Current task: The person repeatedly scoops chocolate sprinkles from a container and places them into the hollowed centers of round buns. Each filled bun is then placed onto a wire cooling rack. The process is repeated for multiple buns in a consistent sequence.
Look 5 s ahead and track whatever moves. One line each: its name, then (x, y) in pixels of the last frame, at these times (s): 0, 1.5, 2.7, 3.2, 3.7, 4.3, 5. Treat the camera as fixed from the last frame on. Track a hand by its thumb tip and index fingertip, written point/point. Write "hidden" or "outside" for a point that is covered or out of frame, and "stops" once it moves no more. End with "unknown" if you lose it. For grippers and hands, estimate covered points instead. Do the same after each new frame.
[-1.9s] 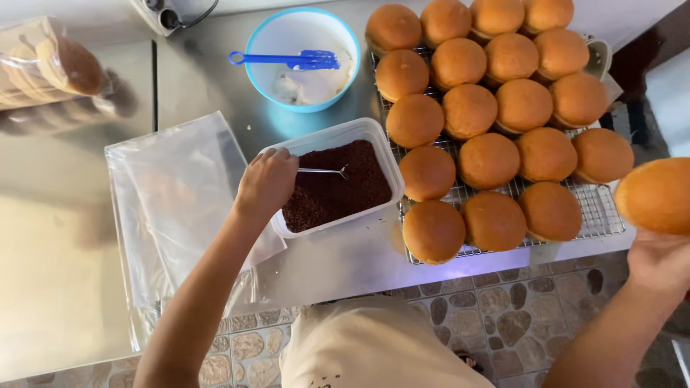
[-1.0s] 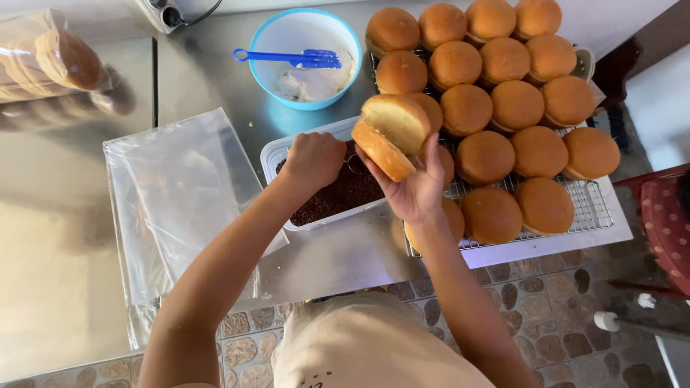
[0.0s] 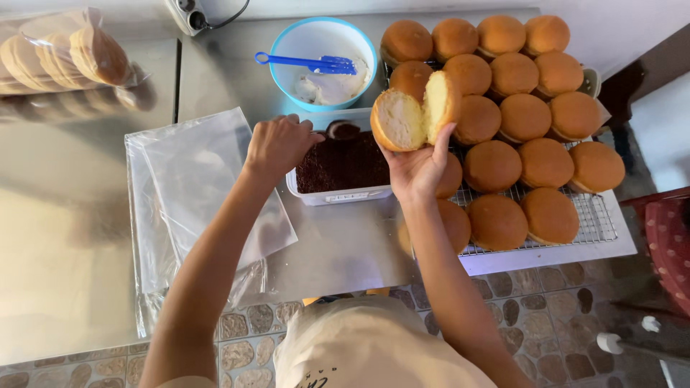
metal spoon: (336, 130) (359, 172) (347, 160) (352, 126) (318, 138) (303, 138) (331, 130)
round golden bun: (416, 113) (428, 113) (422, 112) (379, 109) (385, 111) (371, 133) (645, 205)
left hand: (315, 134)/(301, 136) (345, 173)/(341, 177) (322, 162)/(318, 166) (320, 139)/(313, 142) (285, 148)/(282, 151) (275, 151)/(269, 157) (304, 142)/(299, 144)
right hand: (453, 119)/(428, 106) (475, 105)/(439, 98) (459, 102)/(450, 89) (418, 94)/(388, 93) (409, 124)/(406, 75) (372, 125)/(410, 76) (676, 217)/(672, 223)

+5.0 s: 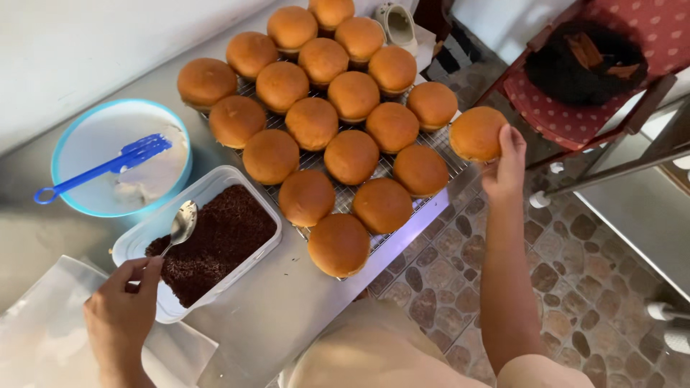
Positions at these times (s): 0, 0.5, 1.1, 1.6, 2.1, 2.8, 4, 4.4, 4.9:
metal spoon: (179, 228) (179, 229) (189, 229) (215, 243) (186, 260) (210, 254) (152, 263) (136, 267) (148, 251)
round golden bun: (479, 135) (452, 146) stops
round golden bun: (431, 105) (431, 105) (426, 61) (289, 149) (258, 173) (235, 185) (187, 206) (179, 207) (281, 106)
left hand: (155, 263)/(154, 265) (156, 264)/(155, 266) (165, 260)/(166, 263) (206, 251)/(207, 251) (158, 275)/(161, 280) (191, 273)/(194, 276) (119, 301)/(121, 298) (109, 304)/(114, 302) (125, 286)/(128, 284)
right hand: (506, 127)/(509, 129) (459, 92)/(461, 106) (459, 67)/(448, 39) (317, 133)/(286, 137) (269, 152)/(262, 141) (254, 161)/(235, 157) (218, 204)/(198, 158) (217, 210)/(192, 144) (316, 75)/(294, 76)

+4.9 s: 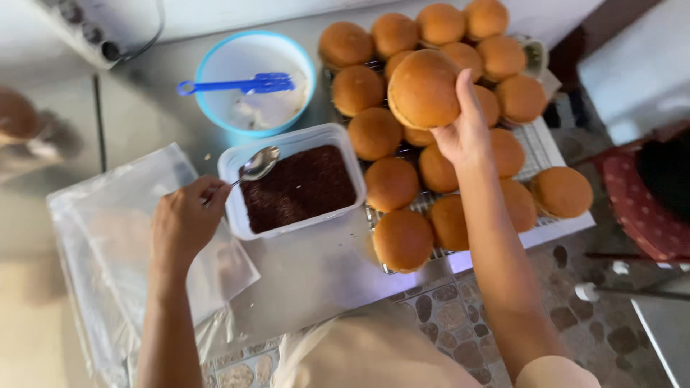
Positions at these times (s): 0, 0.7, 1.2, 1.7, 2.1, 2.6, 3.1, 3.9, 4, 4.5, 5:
metal spoon: (251, 169) (270, 162) (271, 170) (291, 178) (287, 203) (273, 167) (296, 200) (270, 165) (280, 179) (249, 192) (241, 189)
round golden bun: (425, 89) (543, 143) stops
round golden bun: (521, 98) (521, 98) (535, 75) (433, 116) (368, 134) (307, 151) (349, 127) (301, 142) (301, 142) (309, 145) (309, 161)
left hand: (224, 190)/(225, 189) (244, 185)/(241, 190) (246, 191)/(243, 195) (268, 195)/(271, 198) (273, 205)/(276, 206) (243, 178)/(242, 183) (278, 208)/(279, 209) (240, 187)/(234, 190) (250, 197)/(245, 201) (216, 210)/(215, 213) (214, 207)/(210, 214)
right hand: (470, 73)/(439, 68) (561, 120)/(555, 130) (538, 71)/(566, 54) (471, 131)/(441, 108) (413, 118)/(371, 122) (337, 136)/(327, 125) (385, 118)/(376, 104) (338, 125)/(316, 118) (341, 125)/(315, 119) (338, 167)/(331, 107) (316, 154)/(337, 98)

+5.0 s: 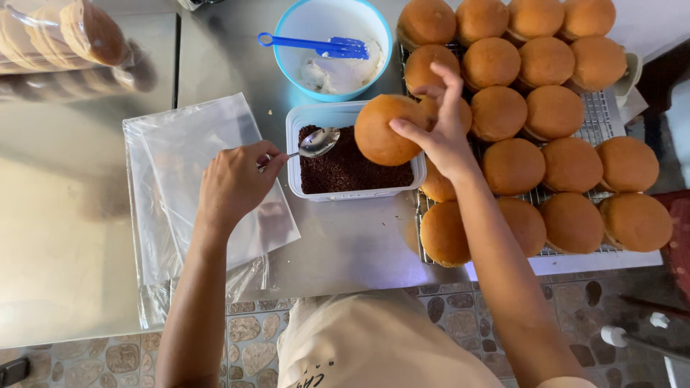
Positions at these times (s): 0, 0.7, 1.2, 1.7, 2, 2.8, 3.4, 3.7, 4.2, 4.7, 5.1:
metal spoon: (310, 145) (343, 137) (340, 137) (347, 138) (340, 133) (345, 151) (339, 143) (359, 162) (366, 123) (331, 139) (309, 143)
round golden bun: (389, 129) (644, 93) (611, 109) stops
round golden bun: (596, 64) (596, 64) (596, 64) (675, 9) (570, 73) (435, 120) (412, 118) (449, 105) (393, 104) (401, 105) (400, 101)
left hand: (282, 158)/(276, 164) (319, 155)/(313, 153) (318, 155)/(312, 157) (323, 154)/(317, 155) (316, 144)/(310, 146) (318, 154)/(312, 159) (319, 149)/(316, 154) (334, 165)/(329, 170) (329, 141)/(327, 140) (295, 152)/(293, 152) (277, 156)/(275, 160)
right hand: (395, 124)/(431, 70) (664, 77)/(676, 75) (638, 34)/(634, 63) outside (615, 95)/(573, 65) (471, 110)/(440, 104) (455, 106)/(420, 97) (495, 100)/(464, 87) (441, 90)/(402, 83) (438, 103)/(427, 67) (428, 126)/(424, 65)

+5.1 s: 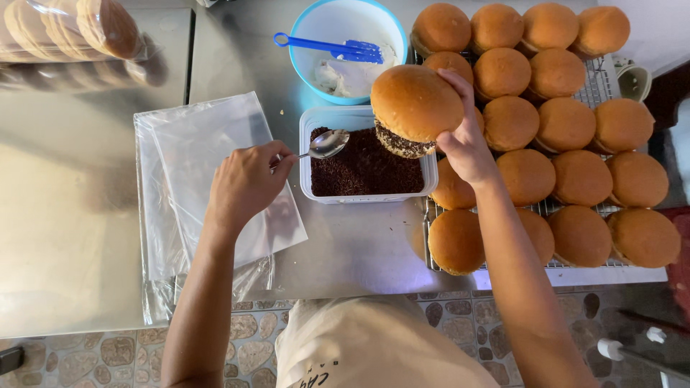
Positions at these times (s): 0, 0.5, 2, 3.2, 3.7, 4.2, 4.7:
metal spoon: (321, 147) (347, 146) (356, 139) (359, 143) (366, 172) (379, 138) (369, 130)
round golden bun: (416, 109) (494, 57) (607, 76) stops
round golden bun: (601, 30) (601, 30) outside (404, 139) (429, 133) (406, 122) (401, 125)
left hand: (289, 159)/(286, 162) (319, 160)/(316, 161) (337, 155)/(329, 154) (331, 151)/(321, 154) (348, 175)/(349, 177) (347, 144)/(344, 148) (335, 145)/(331, 144)
right hand: (445, 136)/(442, 75) (537, 49)/(533, 35) outside (439, 133)/(433, 112) (482, 128)/(442, 112) (456, 116)/(422, 101) (452, 120)/(416, 103)

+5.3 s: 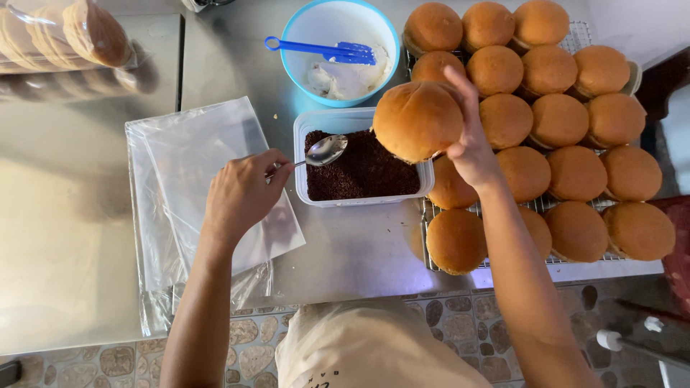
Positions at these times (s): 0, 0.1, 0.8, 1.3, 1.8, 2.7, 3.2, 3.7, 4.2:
metal spoon: (319, 153) (322, 151) (338, 146) (336, 143) (346, 143) (361, 179) (352, 156) (344, 141) (361, 155)
round golden bun: (417, 121) (402, 132) (623, 5) (587, 29) stops
round golden bun: (540, 25) (540, 25) (540, 25) (540, 25) (561, 3) (472, 135) (444, 137) (413, 131) (435, 123)
left hand: (288, 168)/(284, 170) (292, 166)/(286, 170) (318, 162)/(313, 162) (317, 158)/(315, 164) (326, 159)/(322, 163) (354, 179)/(355, 179) (325, 160)/(319, 163) (317, 148)/(315, 153) (331, 160)/(324, 164)
right hand: (458, 153)/(448, 73) (409, 128)/(459, 64) outside outside (553, 21)/outside (529, 132)/(470, 124) (486, 128)/(456, 120) (461, 119)/(423, 109) (472, 116)/(446, 103)

